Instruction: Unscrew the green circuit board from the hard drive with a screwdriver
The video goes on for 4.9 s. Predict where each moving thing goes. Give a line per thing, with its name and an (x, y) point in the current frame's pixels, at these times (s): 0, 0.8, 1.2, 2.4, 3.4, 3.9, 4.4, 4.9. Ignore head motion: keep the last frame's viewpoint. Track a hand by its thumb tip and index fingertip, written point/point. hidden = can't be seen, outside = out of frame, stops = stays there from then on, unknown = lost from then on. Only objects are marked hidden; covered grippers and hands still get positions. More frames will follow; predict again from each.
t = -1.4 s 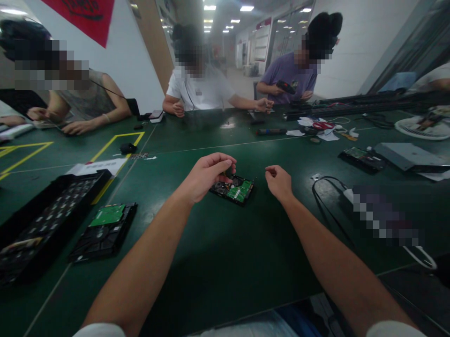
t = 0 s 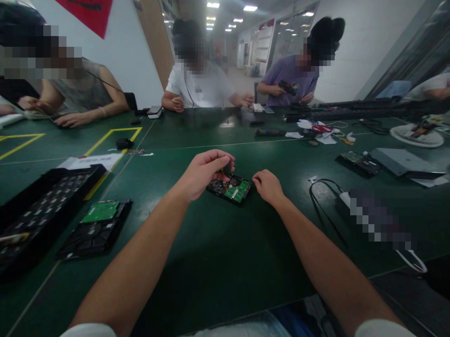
right hand: (255, 178)/(253, 180) (261, 174)/(258, 175) (260, 176)/(258, 177) (255, 174)/(259, 178) (257, 175)/(258, 177) (249, 175)/(254, 180) (244, 181)/(251, 184) (245, 180)/(251, 184)

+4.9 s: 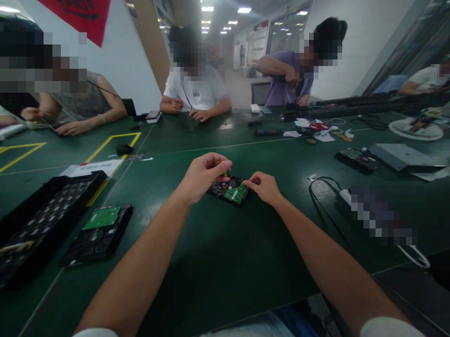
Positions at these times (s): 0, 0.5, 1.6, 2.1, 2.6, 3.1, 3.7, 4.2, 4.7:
small yellow and black screwdriver: (227, 171) (222, 171) (217, 169) (217, 168) (217, 168) (220, 170) (225, 170) (223, 173) (227, 172)
left hand: (233, 163)/(229, 163) (229, 157)/(229, 161) (222, 156)/(224, 158) (222, 153)/(223, 156) (223, 154)/(223, 157) (227, 156)/(226, 159) (228, 159)/(232, 163) (231, 162)/(234, 167) (232, 162)/(233, 166)

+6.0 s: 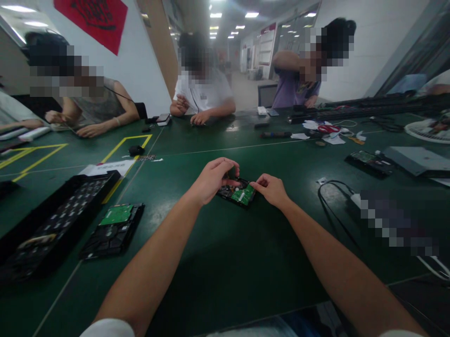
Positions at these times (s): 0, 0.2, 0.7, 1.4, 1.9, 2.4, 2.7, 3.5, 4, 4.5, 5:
left hand: (236, 161)/(238, 166) (237, 161)/(241, 169) (244, 163)/(240, 166) (232, 160)/(236, 164) (241, 163)/(238, 165) (244, 166)/(241, 165) (242, 164)/(243, 166) (244, 165)/(244, 166) (241, 163)/(241, 163) (238, 162)/(245, 161) (242, 163)/(244, 165)

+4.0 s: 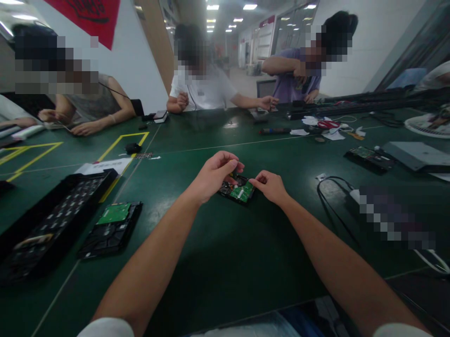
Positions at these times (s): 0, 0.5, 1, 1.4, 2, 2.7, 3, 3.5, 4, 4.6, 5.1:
left hand: (240, 159)/(240, 160) (237, 159)/(243, 157) (241, 160)/(243, 161) (242, 160)/(243, 162) (241, 161)/(241, 162) (237, 160)/(239, 163) (240, 161)/(239, 166) (244, 163)/(241, 160) (240, 161)/(243, 164) (244, 162)/(242, 168) (247, 168)/(247, 167)

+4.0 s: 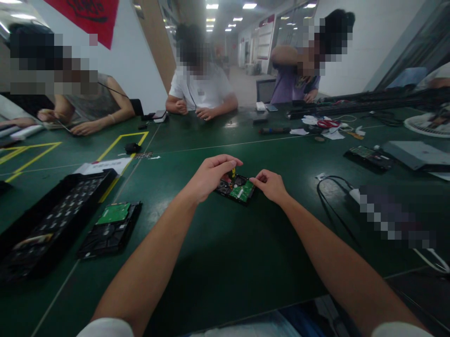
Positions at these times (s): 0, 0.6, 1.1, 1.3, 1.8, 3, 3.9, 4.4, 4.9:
left hand: (239, 161)/(242, 164) (243, 162)/(241, 168) (246, 168)/(246, 167) (242, 163)/(238, 165) (238, 161)/(240, 165) (243, 164)/(243, 170) (238, 159)/(239, 160) (238, 159)/(242, 161) (243, 165)/(243, 162)

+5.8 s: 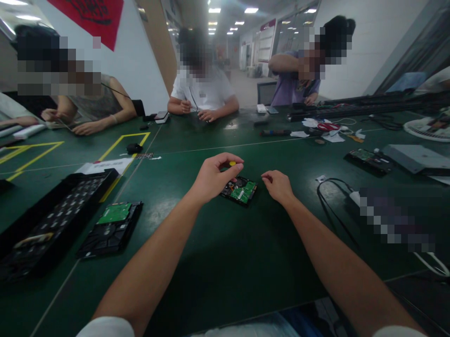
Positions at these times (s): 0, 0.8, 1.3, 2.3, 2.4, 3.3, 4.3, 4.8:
left hand: (244, 166)/(244, 163) (244, 166)/(244, 164) (244, 167)/(243, 164) (243, 168)/(244, 164) (243, 168)/(244, 165) (241, 164)/(240, 161) (235, 167)/(237, 165) (235, 167)/(238, 166)
right hand: (265, 177)/(262, 177) (272, 177)/(270, 177) (260, 178)/(259, 178) (250, 189)/(249, 189) (249, 190)/(248, 190) (256, 178)/(255, 176) (252, 181)/(252, 185) (247, 187)/(244, 184)

